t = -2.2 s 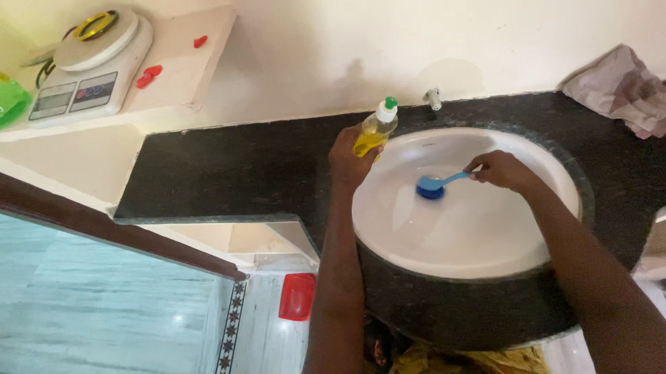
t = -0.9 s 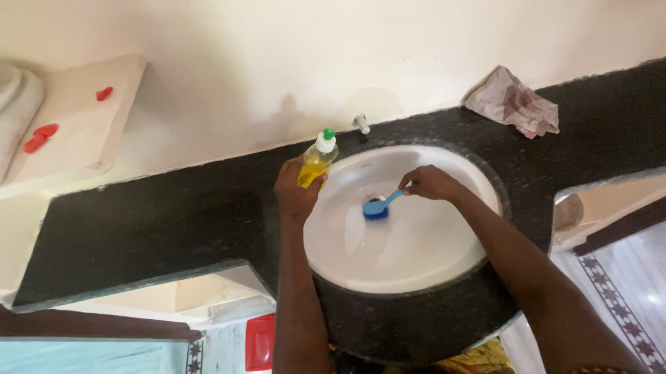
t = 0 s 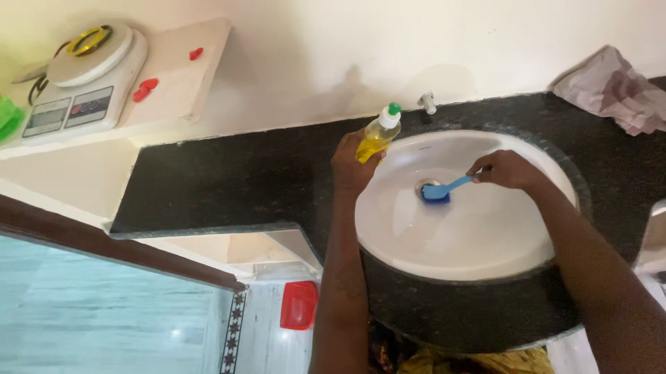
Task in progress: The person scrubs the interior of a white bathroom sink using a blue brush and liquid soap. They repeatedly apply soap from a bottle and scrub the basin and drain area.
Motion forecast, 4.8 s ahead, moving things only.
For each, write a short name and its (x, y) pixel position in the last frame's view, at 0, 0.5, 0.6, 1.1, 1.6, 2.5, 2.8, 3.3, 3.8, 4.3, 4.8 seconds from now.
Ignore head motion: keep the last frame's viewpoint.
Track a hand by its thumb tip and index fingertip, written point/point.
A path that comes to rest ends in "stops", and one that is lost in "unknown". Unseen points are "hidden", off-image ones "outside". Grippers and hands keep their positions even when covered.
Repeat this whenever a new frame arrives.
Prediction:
blue scrub brush: (447, 188) (459, 214) (457, 178) (429, 219) (445, 177) (434, 178) (479, 164) (420, 179) (440, 192) (436, 191) (418, 181)
right hand: (475, 181)/(472, 175) (492, 192)/(488, 191) (488, 178)/(484, 173) (457, 200)/(453, 201) (472, 176)/(470, 173) (474, 173)/(469, 175) (513, 160)/(513, 157) (455, 182)/(436, 174) (464, 185)/(467, 184) (465, 188)/(467, 184) (439, 186)/(434, 182)

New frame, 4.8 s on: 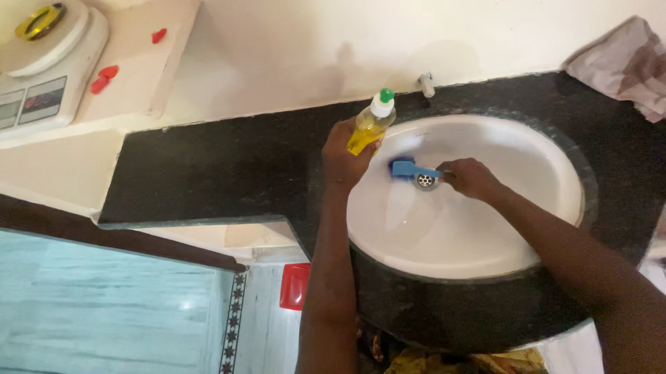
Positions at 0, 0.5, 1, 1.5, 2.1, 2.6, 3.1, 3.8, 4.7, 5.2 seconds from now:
yellow liquid soap bottle: (371, 124) (371, 124) (368, 125) (368, 125) (365, 125) (367, 121) (375, 124) (322, 113) (323, 111) (349, 106)
blue scrub brush: (417, 170) (442, 177) (436, 191) (497, 167) (451, 142) (407, 140) (618, 174) (398, 138) (369, 204) (452, 157)
left hand: (378, 142)/(363, 119) (378, 144)/(361, 122) (376, 143)/(358, 123) (376, 142)/(358, 123) (373, 141)/(357, 119) (373, 140)/(354, 117) (377, 148)/(361, 118) (329, 130)/(305, 110) (329, 128)/(305, 106) (350, 128)/(328, 104)
right hand: (439, 177)/(435, 172) (468, 177)/(462, 170) (466, 185)/(457, 178) (521, 168)/(514, 156) (486, 151)/(481, 138) (443, 145)/(432, 134) outside (429, 143)/(422, 132) (403, 207)/(393, 194) (473, 164)/(478, 155)

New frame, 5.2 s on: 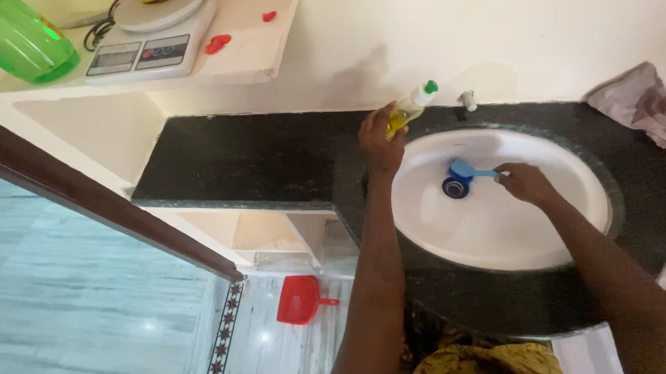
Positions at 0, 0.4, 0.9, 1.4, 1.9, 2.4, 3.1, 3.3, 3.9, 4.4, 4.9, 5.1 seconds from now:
yellow liquid soap bottle: (408, 110) (421, 119) (421, 121) (419, 122) (419, 123) (419, 120) (417, 122) (416, 124) (419, 126) (420, 126) stops
blue scrub brush: (473, 172) (448, 190) (468, 177) (477, 182) (465, 176) (461, 183) (466, 172) (472, 177) (455, 170) (518, 185) (461, 188) (455, 204)
left hand: (404, 131)/(391, 106) (416, 140)/(407, 112) (417, 140)/(407, 112) (416, 141)/(407, 114) (418, 142)/(408, 117) (416, 141)/(407, 116) (416, 141)/(405, 116) (417, 141)/(406, 117) (416, 145)/(406, 120) (419, 145)/(407, 120) stops
right hand: (494, 179)/(496, 172) (473, 195)/(467, 187) (485, 186)/(482, 176) (493, 190)/(483, 180) (483, 186)/(474, 176) (490, 192)/(481, 184) (493, 183)/(487, 173) (494, 185)/(489, 174) (489, 187)/(482, 176) (541, 193)/(532, 181) (500, 194)/(491, 184) (501, 203)/(486, 196)

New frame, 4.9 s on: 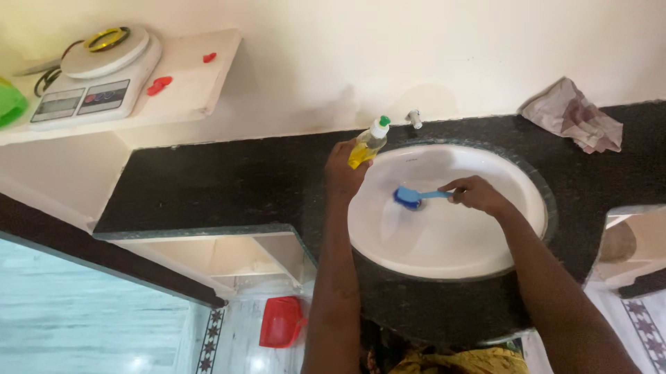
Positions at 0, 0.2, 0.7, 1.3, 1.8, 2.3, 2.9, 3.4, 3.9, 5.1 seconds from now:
yellow liquid soap bottle: (368, 144) (369, 146) (370, 142) (372, 146) (372, 144) (374, 144) (373, 142) (374, 146) (374, 146) (380, 151)
blue scrub brush: (420, 196) (416, 212) (434, 189) (422, 198) (424, 184) (462, 231) (486, 191) (437, 182) (402, 198) (421, 186)
left hand: (369, 159)/(356, 137) (371, 161)/(358, 139) (372, 159)/(358, 137) (375, 162)/(362, 140) (375, 159)/(361, 138) (376, 161)/(363, 138) (375, 160)/(362, 136) (376, 163)/(364, 139) (374, 165)/(364, 141) (381, 168)/(369, 145)
right hand: (456, 200)/(447, 191) (456, 208)/(443, 203) (459, 195)/(454, 187) (446, 198)/(440, 192) (451, 190)/(447, 182) (495, 212)/(482, 209) (514, 191)/(503, 186) (460, 187)/(450, 177) (429, 202)/(418, 190) (447, 187)/(448, 186)

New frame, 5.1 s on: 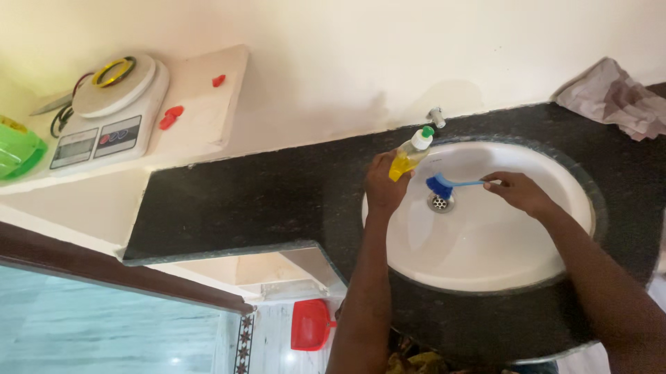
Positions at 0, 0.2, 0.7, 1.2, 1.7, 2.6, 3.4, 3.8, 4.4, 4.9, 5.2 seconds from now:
yellow liquid soap bottle: (410, 155) (410, 154) (408, 150) (393, 154) (399, 154) (403, 148) (412, 150) (410, 148) (411, 153) stops
blue scrub brush: (454, 185) (453, 183) (455, 184) (455, 160) (452, 198) (468, 190) (407, 215) (460, 191) (443, 197) (470, 188) (449, 194)
left hand: (411, 172)/(397, 149) (413, 172)/(398, 149) (413, 167)/(396, 147) (405, 162)/(384, 151) (409, 164)/(389, 153) (414, 164)/(393, 150) (420, 169)/(402, 153) stops
right hand: (483, 185)/(484, 182) (486, 181)/(482, 191) (482, 185)/(476, 198) (487, 170)/(485, 169) (479, 203)/(474, 196) (482, 198)/(476, 187) (441, 216)/(429, 206) (479, 191)/(476, 183) (475, 200)/(471, 194) (489, 197)/(486, 190) (470, 201)/(463, 194)

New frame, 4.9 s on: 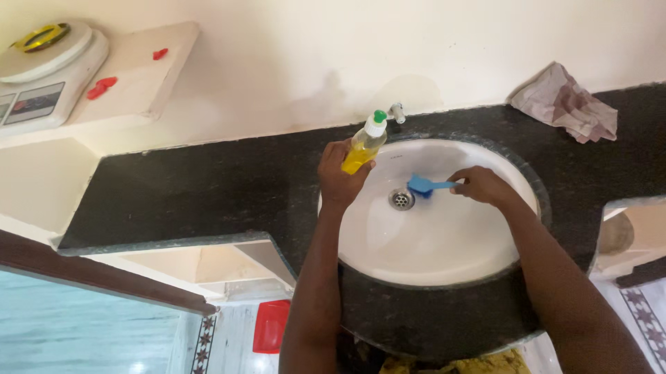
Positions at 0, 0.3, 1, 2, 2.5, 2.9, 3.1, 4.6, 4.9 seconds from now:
yellow liquid soap bottle: (363, 144) (365, 145) (363, 144) (375, 141) (372, 137) (368, 141) (370, 146) (385, 166) (392, 180)
blue scrub brush: (432, 186) (412, 191) (402, 190) (416, 186) (391, 196) (414, 185) (434, 178) (456, 206) (407, 220)
left hand: (373, 162)/(356, 141) (373, 162)/(357, 143) (370, 161)/(353, 140) (383, 162)/(364, 138) (378, 156)/(357, 133) (374, 162)/(355, 139) (376, 165)/(357, 141) (383, 187)/(377, 159) (388, 198)/(386, 167)
right hand: (449, 195)/(447, 188) (431, 199)/(425, 192) (436, 194)/(432, 191) (440, 187)/(432, 180) (411, 201)/(399, 192) (439, 195)/(429, 187) (461, 180)/(453, 175) (478, 205)/(464, 200) (438, 215)/(424, 210)

